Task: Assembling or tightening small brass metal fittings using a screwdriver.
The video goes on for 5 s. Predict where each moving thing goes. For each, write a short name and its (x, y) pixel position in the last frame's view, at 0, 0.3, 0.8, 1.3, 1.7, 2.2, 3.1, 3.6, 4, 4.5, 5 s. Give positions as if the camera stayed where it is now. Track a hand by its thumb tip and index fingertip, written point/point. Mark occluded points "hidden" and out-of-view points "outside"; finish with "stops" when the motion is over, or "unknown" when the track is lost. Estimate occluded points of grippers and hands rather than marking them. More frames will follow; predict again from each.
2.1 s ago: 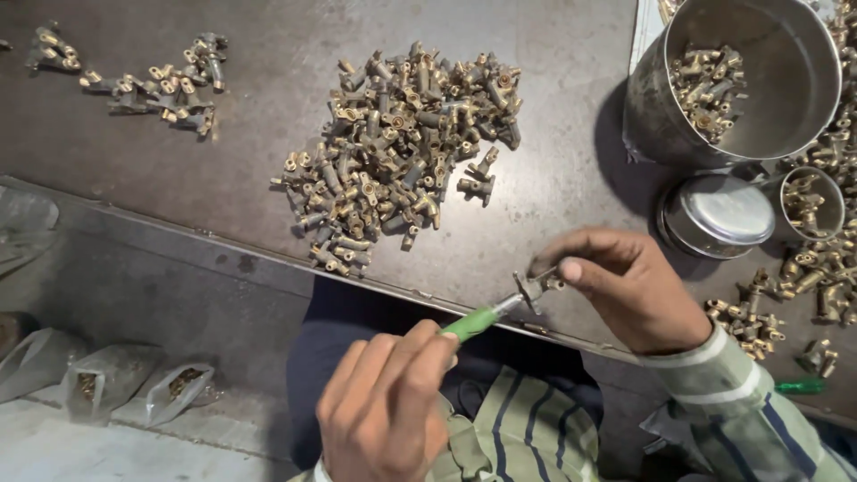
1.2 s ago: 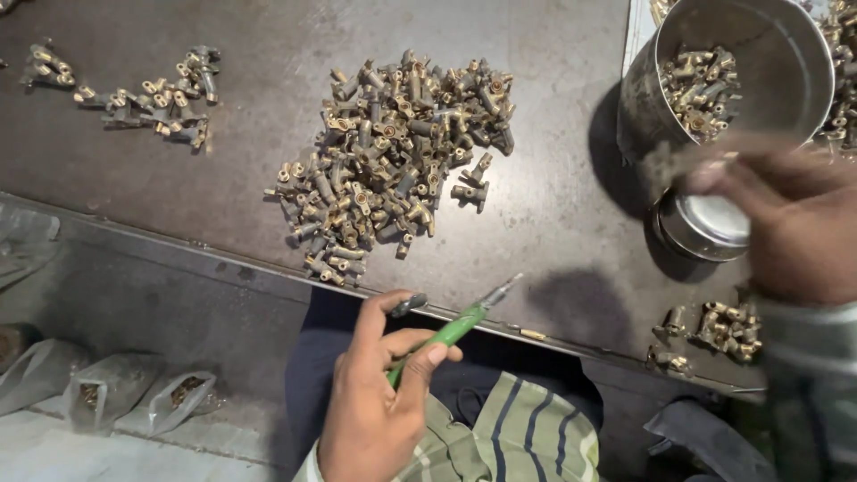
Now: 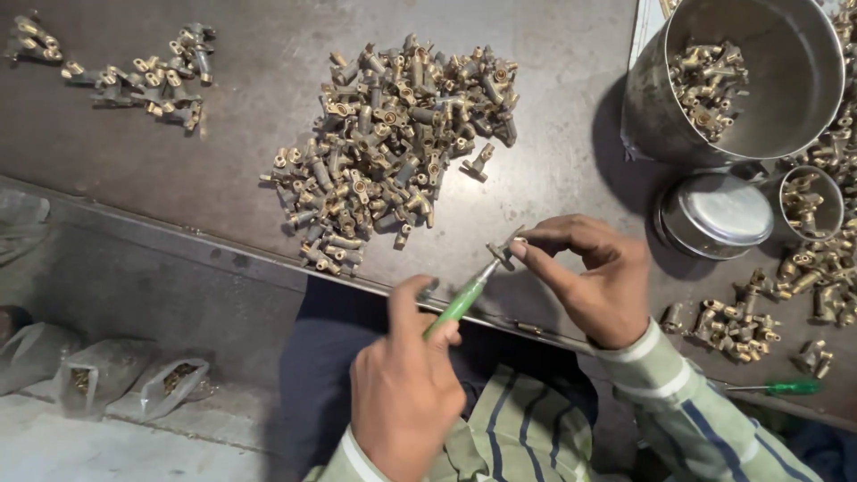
green-handled screwdriver tool: (462, 301) (430, 343) (446, 334) (506, 335) (574, 387) (581, 380) (453, 317) (454, 320) (453, 330) (456, 321) (460, 334)
brass valve fitting: (508, 249) (479, 287) (481, 280) hidden hidden hidden (552, 249) (531, 269) (525, 285) stops
left hand: (435, 338)/(423, 280) (425, 358)/(399, 316) (427, 350)/(408, 309) (496, 354)/(457, 279) (478, 363)/(482, 268) (462, 348)/(487, 266) (426, 337)/(411, 304) (428, 336)/(407, 293) (420, 343)/(398, 299) (427, 342)/(420, 318) (449, 342)/(431, 312)
right hand: (520, 254)/(521, 239) (510, 290)/(506, 273) (492, 280)/(479, 259) (527, 309)/(495, 298) (547, 330)/(514, 304) (556, 319)/(509, 304) (586, 224)/(553, 221) (554, 256)/(525, 237) (540, 275)/(517, 243) (553, 269)/(533, 257) (545, 272)/(529, 258)

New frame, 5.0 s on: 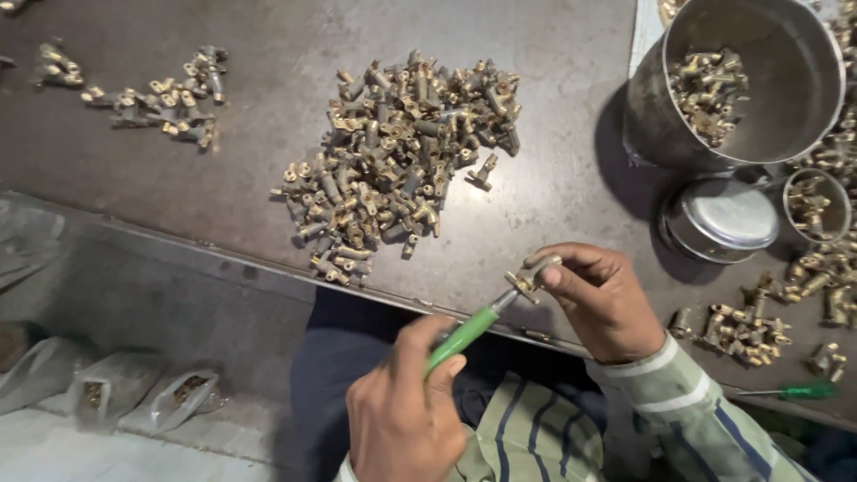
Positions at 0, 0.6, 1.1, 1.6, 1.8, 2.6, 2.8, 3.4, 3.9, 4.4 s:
green-handled screwdriver tool: (466, 333) (460, 335) (464, 317) (464, 325) (456, 336) (423, 324) (426, 322) (418, 308) (456, 298) (425, 350)
brass valve fitting: (532, 278) (557, 252) (526, 281) (539, 272) (543, 275) (664, 162) hidden hidden hidden hidden
brass valve fitting: (482, 173) (482, 173) (482, 173) (482, 173) (482, 173) (482, 173) (482, 173) (487, 226) (500, 256) (476, 285)
left hand: (455, 342)/(437, 312) (446, 349)/(424, 307) (417, 350)/(428, 319) (446, 345)/(430, 318) (447, 347)/(429, 309) (420, 336)/(389, 291) (422, 336)/(391, 296) (407, 328)/(383, 292) (429, 338)/(445, 298) (423, 365)/(396, 319)
right hand: (549, 273)/(534, 259) (578, 254)/(558, 237) (541, 277)/(527, 271) (570, 261)/(549, 246) (563, 278)/(536, 267) (689, 161)/(685, 145) outside/(819, 70) (501, 237)/(499, 232) (510, 285)/(512, 267) (487, 321)/(488, 300)

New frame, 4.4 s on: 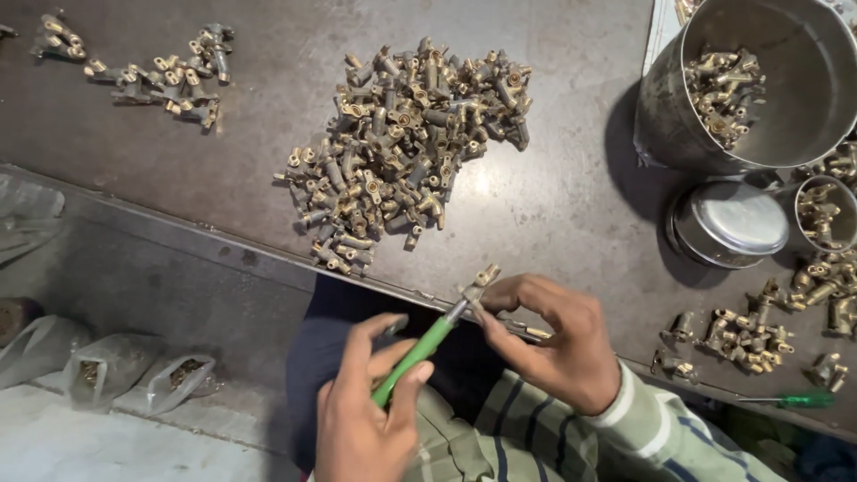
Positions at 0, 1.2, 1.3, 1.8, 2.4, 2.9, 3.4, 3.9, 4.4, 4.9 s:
green-handled screwdriver tool: (424, 348) (586, 356) (595, 380) (597, 393) (502, 310) (473, 318) (468, 313) (476, 316) (493, 332) (483, 332)
brass valve fitting: (479, 285) hidden hidden hidden (555, 289) (558, 255) (544, 261) (549, 275) (565, 269) (592, 242)
left hand: (422, 363)/(397, 316) (483, 365)/(466, 282) (474, 364)/(469, 278) (424, 351)/(479, 274) (506, 362)/(461, 288) (441, 339)/(430, 315) (428, 337)/(422, 308) (438, 337)/(441, 332) (460, 349)/(454, 319) (457, 340)/(444, 308)
right hand: (488, 322)/(490, 301) (565, 313)/(538, 284) (560, 331)/(535, 294) (552, 340)/(526, 302) (514, 282)/(506, 268) (597, 238)/(569, 225) (575, 262)/(551, 245) (568, 271)/(549, 257) (585, 262)/(566, 250) (609, 245)/(590, 230)

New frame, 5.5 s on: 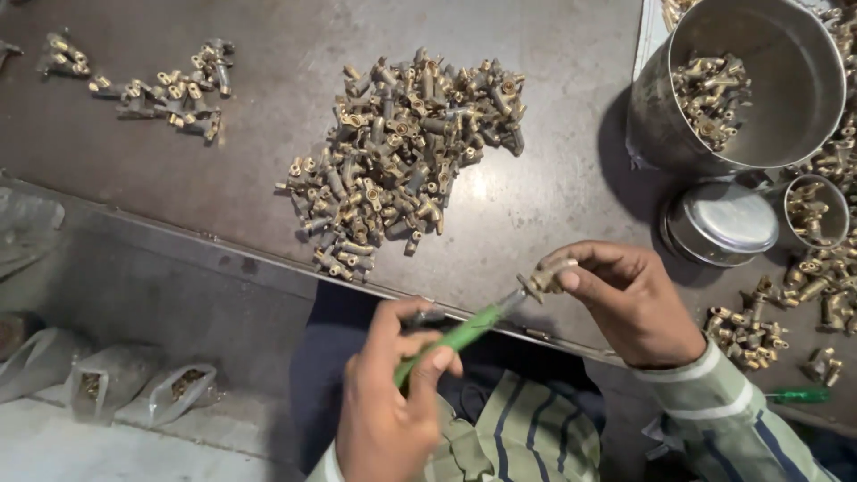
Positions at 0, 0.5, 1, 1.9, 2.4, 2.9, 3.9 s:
green-handled screwdriver tool: (462, 336) (473, 332) (473, 327) (458, 322) (416, 314) (503, 311) (396, 368)
brass valve fitting: (545, 278) (581, 251) (544, 285) hidden hidden hidden hidden
brass valve fitting: hidden hidden hidden hidden (529, 189) (558, 276) (443, 319)
left hand: (440, 344)/(429, 306) (447, 343)/(435, 305) (443, 350)/(437, 328) (437, 337)/(419, 294) (400, 329)/(380, 294) (452, 350)/(481, 309) (387, 381)/(369, 350)
right hand: (570, 279)/(551, 270) (612, 254)/(585, 233) (577, 273)/(551, 263) (589, 137)/(587, 130) (538, 202)/(535, 183) (570, 276)/(549, 262) (547, 253)/(519, 250)

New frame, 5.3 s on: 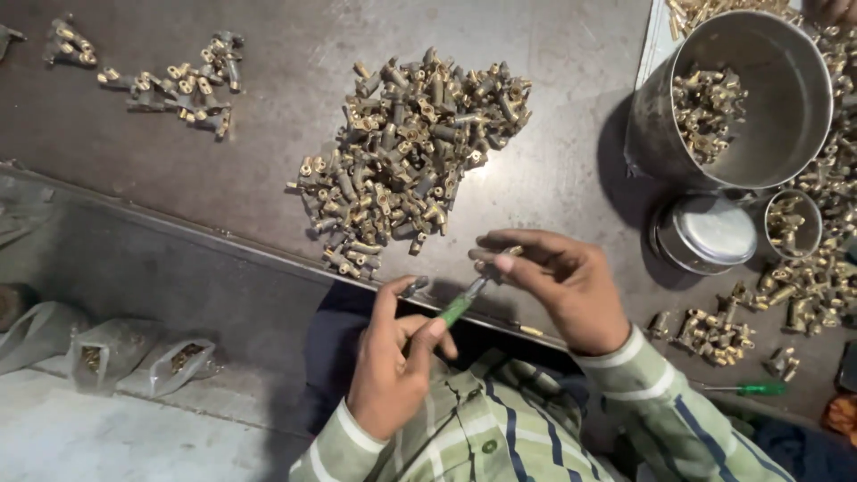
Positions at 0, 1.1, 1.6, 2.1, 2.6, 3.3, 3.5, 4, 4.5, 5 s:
green-handled screwdriver tool: (454, 311) (590, 332) (592, 323) (453, 267) (487, 275) (486, 265) (470, 278) (479, 258) (489, 265) (493, 291)
brass valve fitting: (498, 264) hidden hidden (540, 229) (559, 228) (533, 250) (521, 241) (524, 238) (541, 242) (541, 245)
left hand: (439, 322)/(422, 280) (440, 277)/(516, 209) (481, 300)/(506, 222) (437, 283)/(413, 243) (463, 285)/(453, 245) (435, 298)/(466, 265) (440, 293)/(435, 248) (443, 288)/(464, 262) (471, 287)/(474, 276) (468, 304)/(452, 265)
right hand: (506, 261)/(493, 239) (551, 278)/(523, 252) (563, 265)/(529, 243) (561, 212)/(532, 197) (574, 227)/(549, 201) (557, 217)/(535, 231) (546, 229)/(530, 222) (543, 225)/(527, 239) (573, 214)/(542, 219) (562, 239)/(546, 224)

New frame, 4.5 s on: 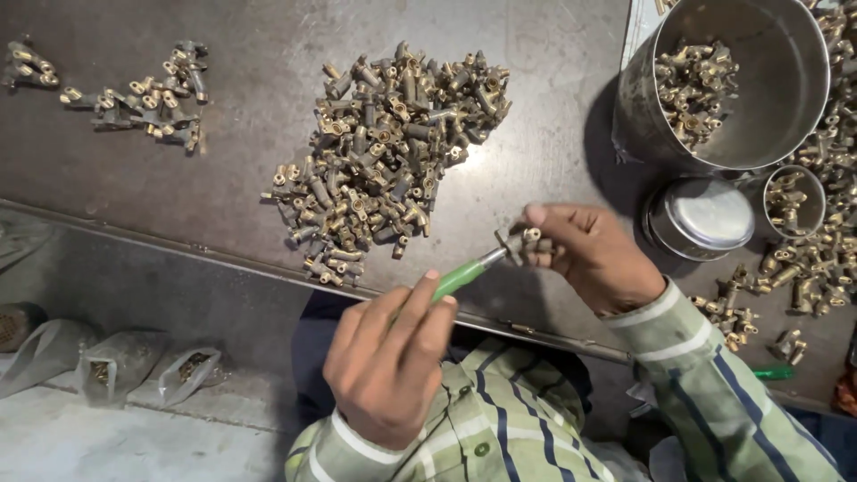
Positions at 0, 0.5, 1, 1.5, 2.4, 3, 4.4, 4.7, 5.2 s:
green-handled screwdriver tool: (457, 278) (470, 299) (467, 276) (476, 304) (463, 313) (441, 275) (473, 269) (424, 328) (403, 336)
brass valve fitting: (521, 242) (522, 245) (515, 234) (554, 229) (530, 260) hidden hidden hidden hidden
brass valve fitting: hidden hidden hidden hidden hidden hidden (521, 209) (464, 270) (443, 275)
left hand: (441, 301)/(439, 293) (445, 315)/(427, 275) (446, 295)/(445, 272) (454, 309)/(445, 271) (441, 320)/(434, 280) (427, 301)/(405, 258) (446, 290)/(434, 243) (417, 345)/(394, 302) (399, 345)/(375, 309)
right hand: (552, 212)/(521, 218) (543, 238)/(526, 222) (541, 223)/(523, 213) (575, 221)/(541, 195) (548, 261)/(530, 243) (611, 121)/(614, 106) (532, 243)/(529, 217) (486, 313)/(472, 291) (450, 282)/(436, 256)

